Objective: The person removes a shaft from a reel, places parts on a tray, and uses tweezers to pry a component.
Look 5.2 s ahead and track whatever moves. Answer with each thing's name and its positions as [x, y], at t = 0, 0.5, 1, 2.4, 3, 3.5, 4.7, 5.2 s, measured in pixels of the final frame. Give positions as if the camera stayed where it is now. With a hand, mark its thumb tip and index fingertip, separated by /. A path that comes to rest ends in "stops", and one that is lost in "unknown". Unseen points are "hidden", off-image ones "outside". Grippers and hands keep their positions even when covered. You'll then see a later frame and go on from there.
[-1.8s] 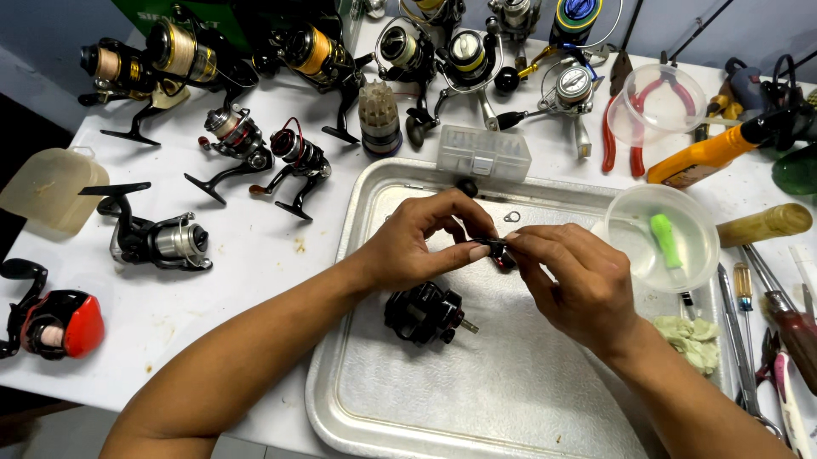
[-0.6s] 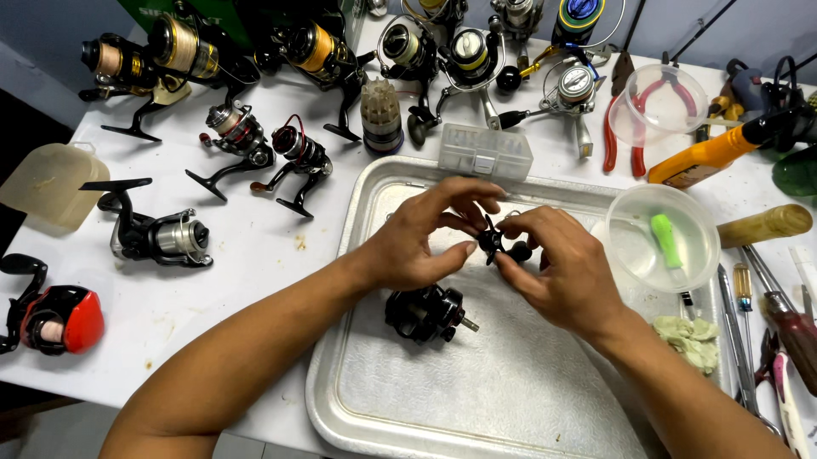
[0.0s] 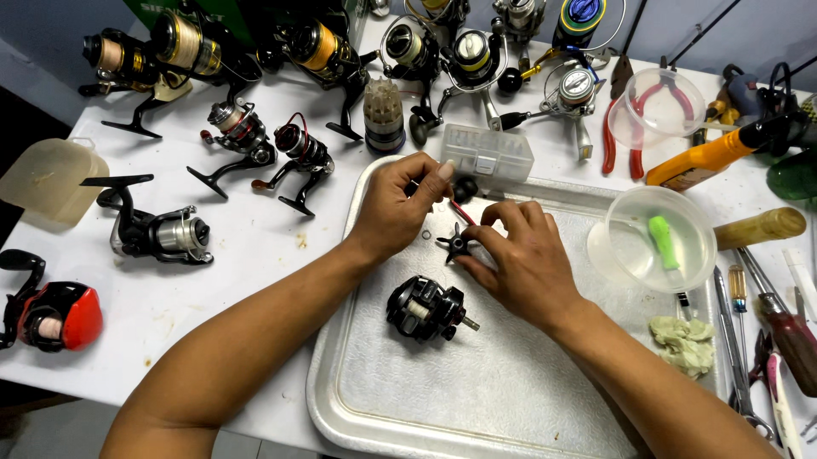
black baitcasting reel body: [425, 310] [425, 310] [427, 308] [501, 268] [496, 264] [489, 248] [470, 240] [472, 229]
left hand: [451, 164]/[450, 191] [455, 167]/[446, 207] [458, 179]/[450, 202] [484, 318]/[524, 235] [485, 311]/[523, 228] [496, 294]/[514, 208] [478, 277]/[485, 206] [468, 234]/[487, 187]
right hand: [464, 256]/[471, 233] [474, 268]/[477, 266] [442, 339]/[435, 288] [493, 302]/[517, 229] [498, 295]/[519, 227] [501, 280]/[525, 217] [496, 273]/[513, 223] [488, 295]/[511, 211]

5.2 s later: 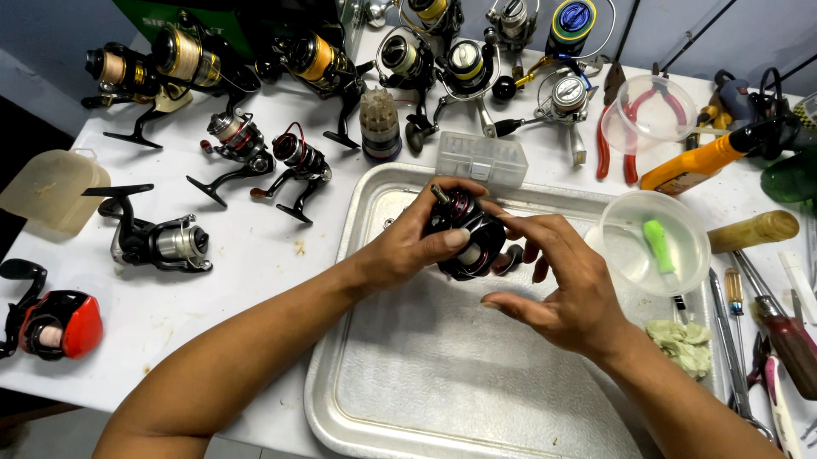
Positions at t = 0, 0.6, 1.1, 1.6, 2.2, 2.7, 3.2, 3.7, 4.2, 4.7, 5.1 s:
black baitcasting reel body: [466, 236] [465, 236] [475, 232] [484, 234] [475, 234] [479, 233] [482, 248] [482, 259] [469, 264] [464, 270] [462, 278]
left hand: [462, 241]/[481, 194] [471, 271]/[486, 200] [472, 247]/[483, 179] [482, 270]/[484, 172] [472, 288]/[476, 184] [482, 271]/[482, 183] [486, 272]/[489, 216] [480, 280]/[513, 233] [474, 289]/[496, 245] [467, 294]/[488, 262] [459, 300]/[486, 267]
right hand: [484, 301]/[504, 218] [532, 234]/[530, 226] [477, 279]/[487, 251] [497, 278]/[521, 235] [495, 273]/[506, 231] [501, 274]/[513, 223] [503, 273]/[512, 224] [498, 290]/[508, 233] [490, 294]/[489, 239] [492, 297]/[485, 250] [493, 303]/[485, 247]

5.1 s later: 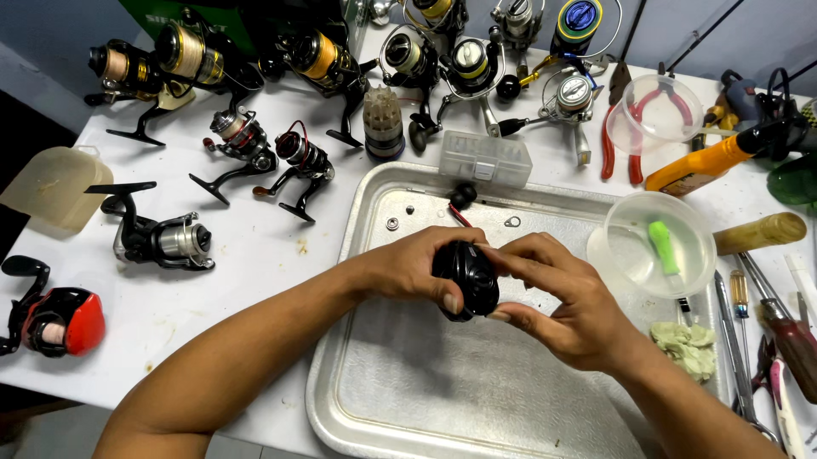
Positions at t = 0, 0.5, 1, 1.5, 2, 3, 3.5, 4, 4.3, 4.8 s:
black baitcasting reel body: [465, 278] [467, 286] [485, 272] [484, 277] [491, 256] [494, 240] [485, 253] [486, 257] [490, 264] [484, 285]
left hand: [462, 300]/[488, 267] [460, 296]/[497, 277] [481, 298]/[504, 258] [487, 281]/[493, 262] [477, 264]/[500, 234] [491, 254]/[487, 217] [496, 279]/[503, 223] [504, 276]/[503, 230] [507, 274]/[508, 237] [480, 323]/[510, 265]
right hand: [495, 303]/[488, 246] [497, 309]/[477, 246] [502, 317]/[481, 240] [490, 302]/[483, 240] [499, 293]/[512, 218] [516, 256]/[527, 227] [510, 263]/[517, 226] [481, 280]/[505, 237] [503, 261]/[519, 243] [527, 306]/[500, 265]

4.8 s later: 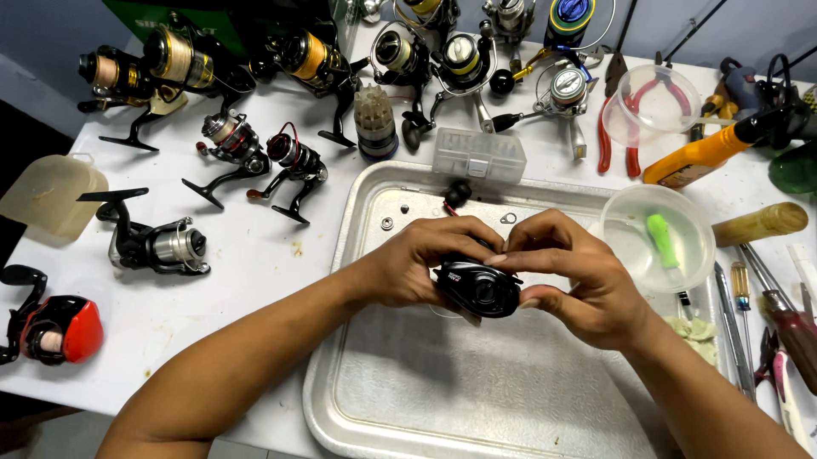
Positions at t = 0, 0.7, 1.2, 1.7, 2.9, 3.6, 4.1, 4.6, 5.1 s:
black baitcasting reel body: [477, 284] [480, 257] [475, 276] [475, 279] [483, 275] [483, 292] [481, 266] [461, 283] [462, 280]
left hand: [475, 322]/[503, 263] [488, 285]/[499, 237] [478, 307]/[492, 275] [477, 311]/[489, 282] [489, 304]/[493, 260] [492, 286]/[494, 277] [486, 278]/[488, 248] [467, 234]/[496, 264] [462, 228]/[495, 263]
right hand: [521, 304]/[493, 263] [527, 264]/[500, 219] [479, 305]/[469, 252] [480, 309]/[469, 259] [482, 300]/[504, 260] [486, 316]/[501, 276] [489, 284]/[514, 262] [489, 309]/[485, 274] [494, 296]/[482, 276]

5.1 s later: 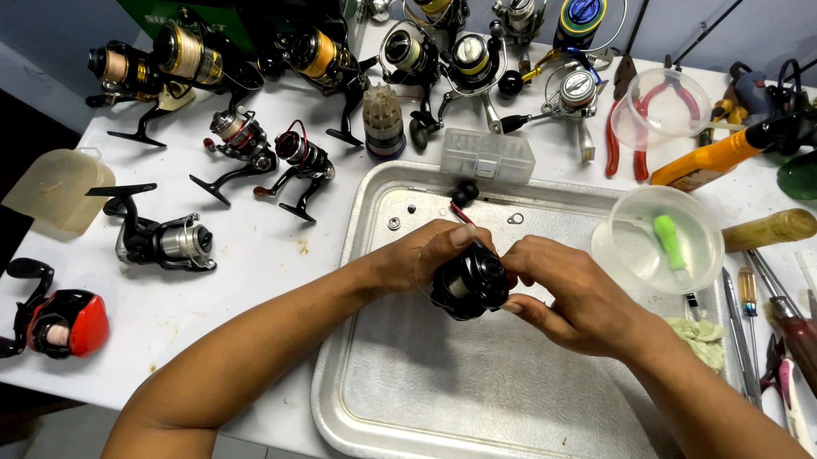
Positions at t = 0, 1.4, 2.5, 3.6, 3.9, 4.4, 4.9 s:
black baitcasting reel body: [470, 282] [480, 265] [474, 253] [484, 255] [481, 257] [481, 261] [475, 257]
left hand: [470, 229]/[503, 265] [481, 240]/[490, 226] [468, 212]/[472, 197] [508, 292]/[493, 235] [506, 292]/[490, 241] [479, 220]/[496, 215] [475, 218]/[487, 220]
right hand: [503, 298]/[490, 278] [521, 272]/[491, 266] [495, 265]/[481, 215] [498, 253]/[505, 242] [495, 256]/[500, 245] [501, 279]/[499, 248] [492, 275]/[489, 244]

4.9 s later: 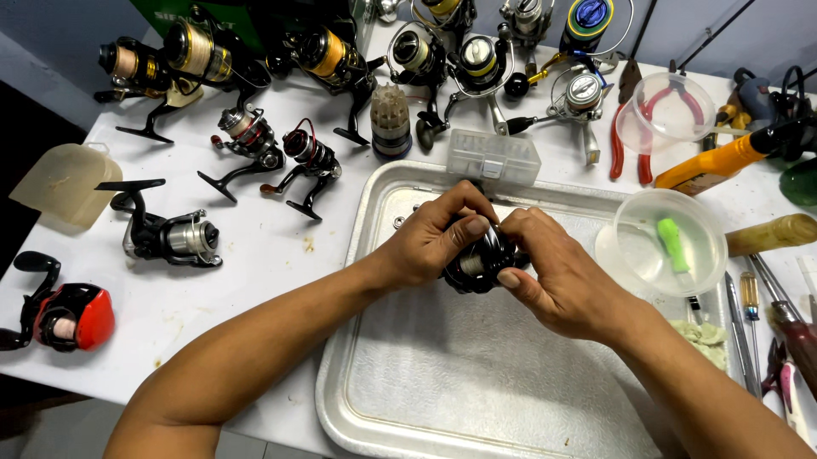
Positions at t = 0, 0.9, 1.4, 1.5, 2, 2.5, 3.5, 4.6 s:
black baitcasting reel body: [481, 256] [468, 250] [490, 253] [507, 236] [496, 258] [494, 260] [499, 255] [502, 253]
left hand: [482, 218]/[493, 219] [475, 188]/[501, 219] [448, 169]/[505, 231] [452, 175]/[517, 207] [498, 241]/[514, 240] [496, 239]/[512, 247] [513, 268]/[523, 212] [504, 270]/[526, 218]
right hand: [498, 273]/[494, 244] [502, 262]/[502, 243] [498, 278]/[503, 225] [510, 248]/[525, 211] [496, 273]/[527, 246] [498, 282]/[529, 253] [536, 254]/[517, 231] [537, 264]/[530, 234]

